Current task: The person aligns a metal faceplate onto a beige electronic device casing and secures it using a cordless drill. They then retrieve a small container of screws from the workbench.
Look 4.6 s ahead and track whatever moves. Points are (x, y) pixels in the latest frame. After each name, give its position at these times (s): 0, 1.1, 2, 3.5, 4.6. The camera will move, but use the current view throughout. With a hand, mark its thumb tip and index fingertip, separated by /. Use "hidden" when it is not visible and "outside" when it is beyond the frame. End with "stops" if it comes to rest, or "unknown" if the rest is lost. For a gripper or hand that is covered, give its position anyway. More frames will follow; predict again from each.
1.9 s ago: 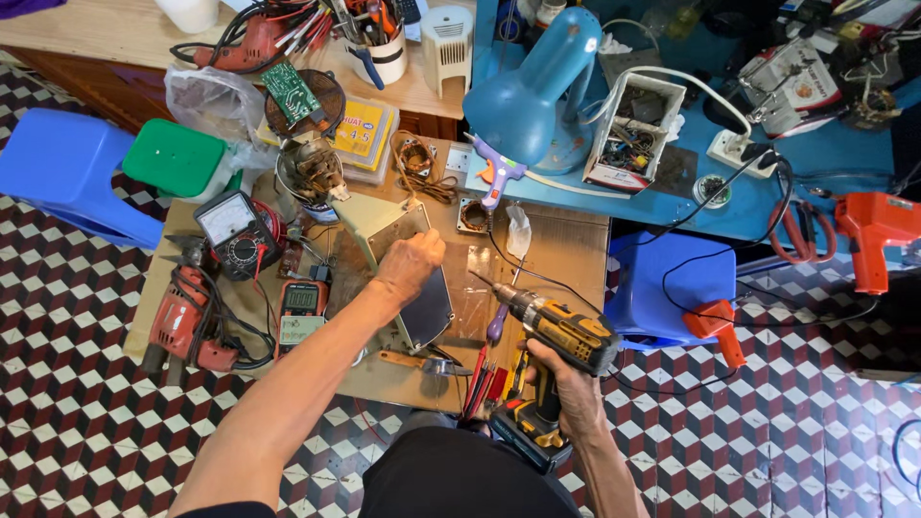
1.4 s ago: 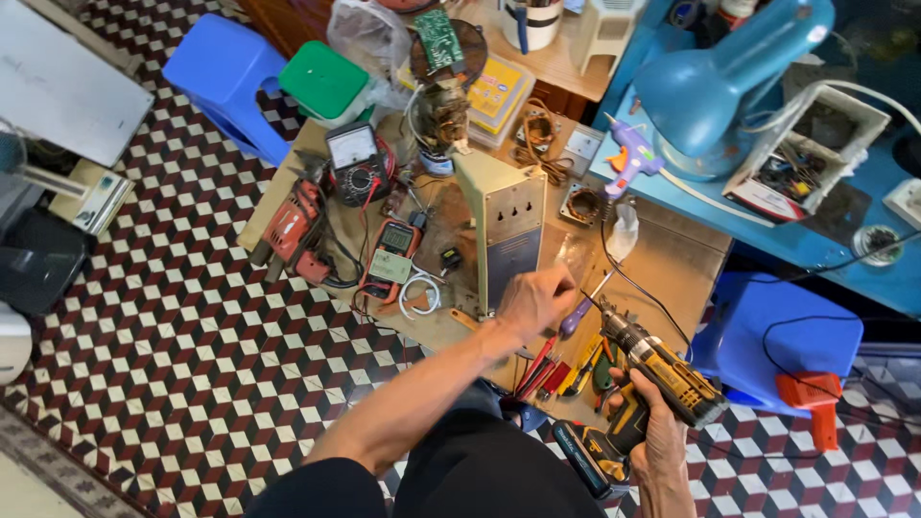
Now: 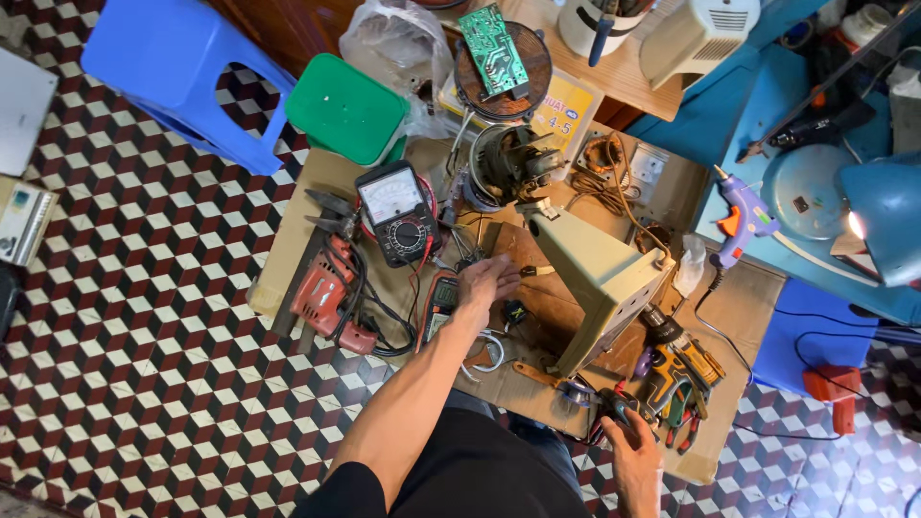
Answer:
yellow and black cordless drill: (679, 367) (697, 378) stops
black analog multimeter: (397, 213) (397, 213) (442, 128) (395, 81) (395, 81)
left hand: (506, 257)/(511, 261) (401, 256)/(385, 251) (402, 243)/(395, 244) (373, 289)/(316, 251) (358, 288)/(313, 233)
right hand: (609, 422)/(624, 413) (463, 272)/(471, 261) (477, 179)/(482, 160) (453, 237)/(457, 221) (457, 387)/(466, 362)

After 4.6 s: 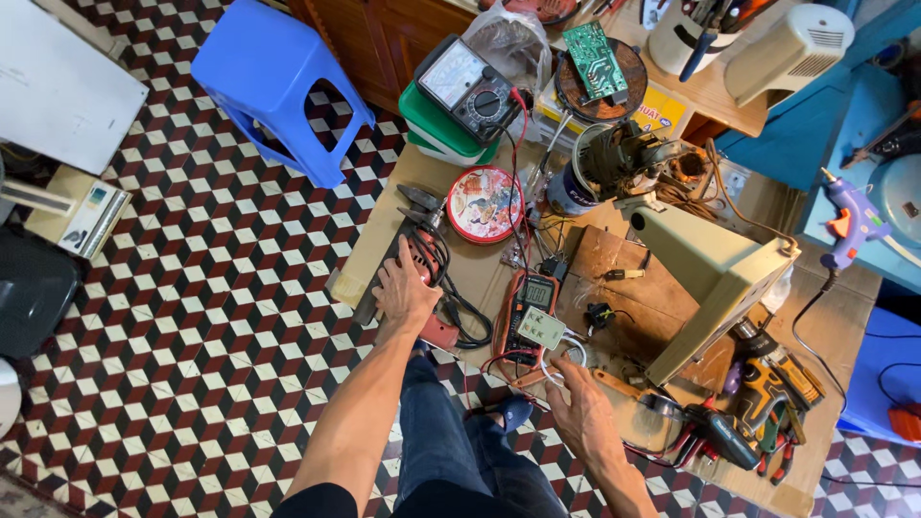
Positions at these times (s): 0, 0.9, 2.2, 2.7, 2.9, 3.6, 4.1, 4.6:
round red tin of screws: (485, 207) (500, 226) outside outside outside (876, 351) (893, 373) (878, 378)
round red-rimmed picture lid: (485, 204) (501, 225) outside outside outside (858, 347) (873, 369) (857, 373)
left hand: (437, 291)/(399, 236) (494, 213)/(470, 195) outside (904, 509)/(873, 477) outside/(913, 408) (846, 315)/(827, 300) (912, 414)/(913, 344) outside/(913, 337)
right hand: (550, 386)/(556, 362) (512, 243)/(516, 245) outside outside outside (893, 361)/(874, 353) (847, 308)/(844, 303) (846, 309)/(840, 302)

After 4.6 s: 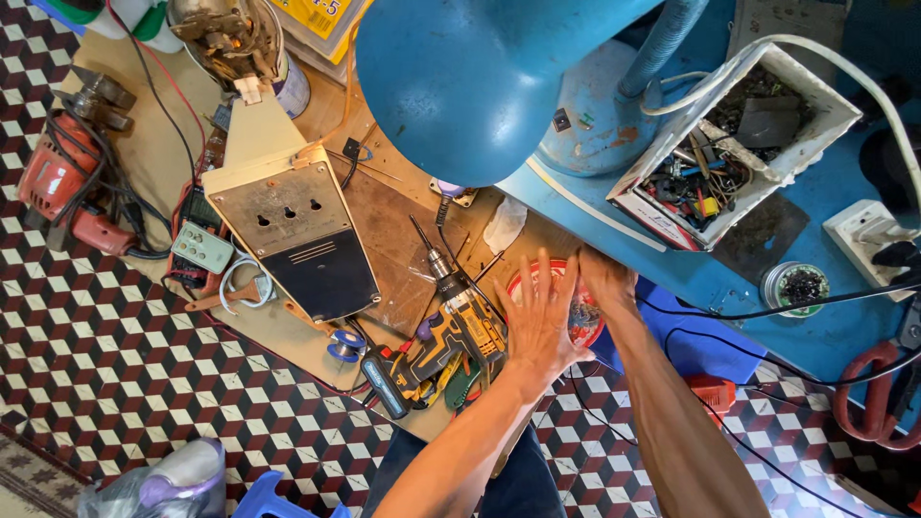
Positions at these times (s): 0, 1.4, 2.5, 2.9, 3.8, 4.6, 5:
round red-rimmed picture lid: (554, 304) (577, 227) (538, 196) stops
left hand: (592, 361)/(569, 259) (580, 245)/(582, 176) (448, 379)/(437, 345) (457, 379)/(449, 346) (467, 396)/(463, 365) (477, 396)/(474, 366) (482, 394)/(479, 365)
right hand: (586, 237)/(594, 231) (609, 316)/(612, 305) (565, 304)/(568, 299) (567, 299)/(569, 289) (566, 292)/(570, 284) (567, 315)/(565, 305) (564, 298)/(566, 287)

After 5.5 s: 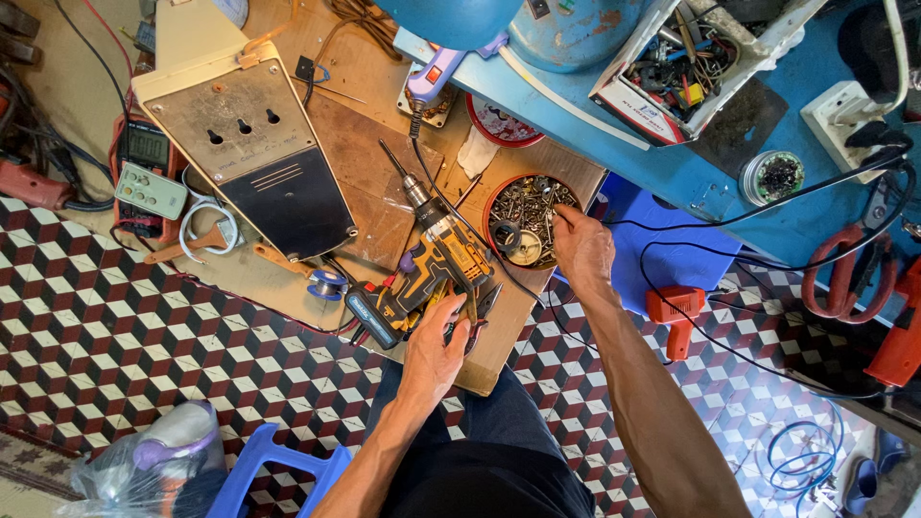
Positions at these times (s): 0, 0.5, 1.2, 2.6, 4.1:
yellow and black cordless drill: (446, 255) (446, 255) (446, 255) (438, 266) (427, 373)
small metal screw: hidden hidden (490, 231) (318, 199) (316, 207)
left hand: (467, 326)/(461, 297) (466, 331)/(460, 302) (475, 249)/(485, 231) (299, 203)/(318, 198) (298, 201)/(317, 202)
right hand: (556, 215)/(559, 202) (551, 211)/(555, 203) (506, 234)/(495, 250) (419, 291)/(435, 289) (430, 366)/(434, 348)

